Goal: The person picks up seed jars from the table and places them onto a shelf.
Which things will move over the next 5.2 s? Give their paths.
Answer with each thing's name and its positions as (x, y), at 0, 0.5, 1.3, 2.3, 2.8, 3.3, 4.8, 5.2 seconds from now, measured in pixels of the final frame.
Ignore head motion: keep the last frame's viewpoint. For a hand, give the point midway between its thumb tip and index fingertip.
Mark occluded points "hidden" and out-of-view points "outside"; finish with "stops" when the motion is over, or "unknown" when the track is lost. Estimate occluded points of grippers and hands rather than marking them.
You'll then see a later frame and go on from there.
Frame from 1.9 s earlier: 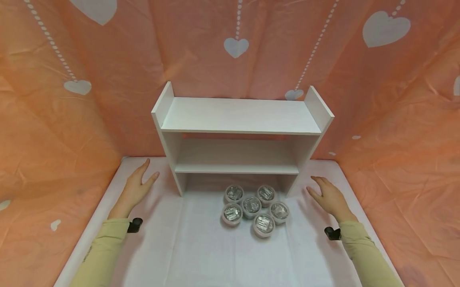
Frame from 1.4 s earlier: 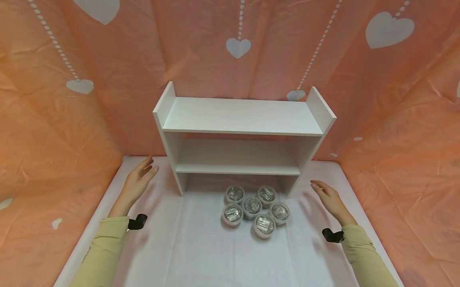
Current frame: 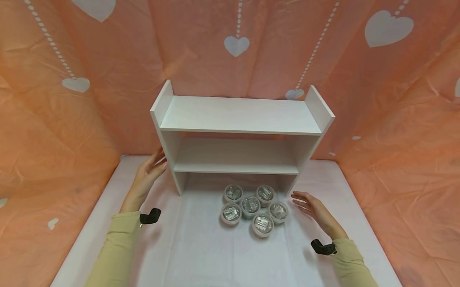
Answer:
clear seed jar with green label: (278, 212) (278, 212) (278, 212) (278, 212) (278, 213) (282, 209) (270, 185) (257, 171)
right hand: (297, 194) (290, 197) (279, 205) (276, 211) (276, 214) (280, 208) (270, 182) (256, 168)

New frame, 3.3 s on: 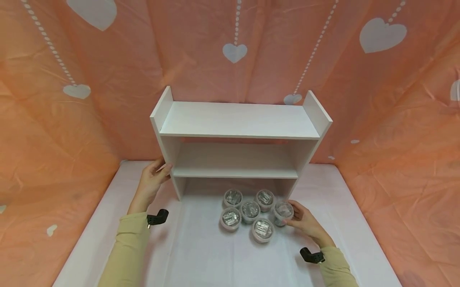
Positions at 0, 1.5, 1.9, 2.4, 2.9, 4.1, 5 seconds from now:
clear seed jar with green label: (282, 213) (270, 188) (256, 174) (234, 153) (217, 130) (203, 114) (196, 109)
right hand: (280, 212) (269, 185) (255, 172) (232, 150) (215, 126) (204, 108) (200, 102)

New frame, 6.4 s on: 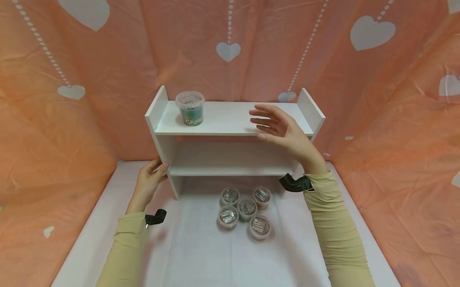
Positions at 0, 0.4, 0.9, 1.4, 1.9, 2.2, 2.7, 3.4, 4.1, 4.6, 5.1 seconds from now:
right hand: (253, 122) (262, 138) (271, 155) (268, 172) (267, 189) (267, 196) (269, 206) (265, 215) (262, 222) (260, 224) (258, 225)

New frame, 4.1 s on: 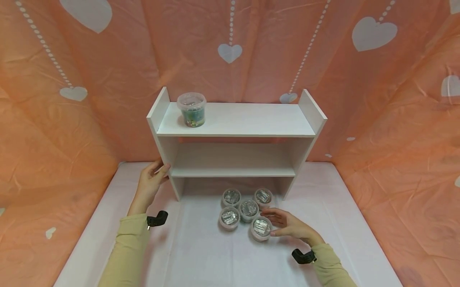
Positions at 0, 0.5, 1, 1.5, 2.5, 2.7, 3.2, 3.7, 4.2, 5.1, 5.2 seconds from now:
clear seed jar with red label: (261, 229) (261, 229) (261, 229) (261, 229) (272, 218) (273, 216) (271, 208) (266, 199) (261, 190) (252, 169) (250, 166)
right hand: (264, 223) (262, 225) (260, 226) (260, 227) (271, 214) (272, 213) (271, 205) (266, 197) (260, 185) (251, 163) (249, 161)

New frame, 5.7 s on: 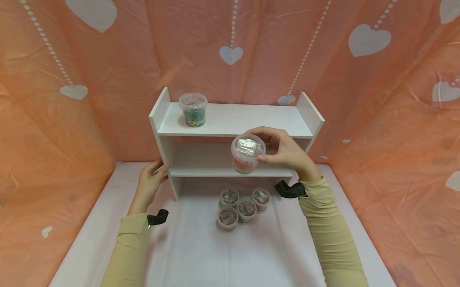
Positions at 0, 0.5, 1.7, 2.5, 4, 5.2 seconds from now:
clear seed jar with red label: (247, 153) (244, 136) (238, 111) (232, 110) stops
right hand: (246, 147) (243, 127) (238, 102) (232, 102) (258, 98) (280, 119)

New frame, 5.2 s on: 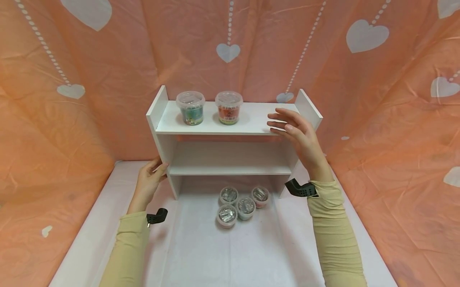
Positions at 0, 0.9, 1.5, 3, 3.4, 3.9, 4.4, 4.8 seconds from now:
right hand: (277, 117) (273, 147) (276, 161) (280, 184) (276, 187) (272, 190) (269, 191) (265, 192)

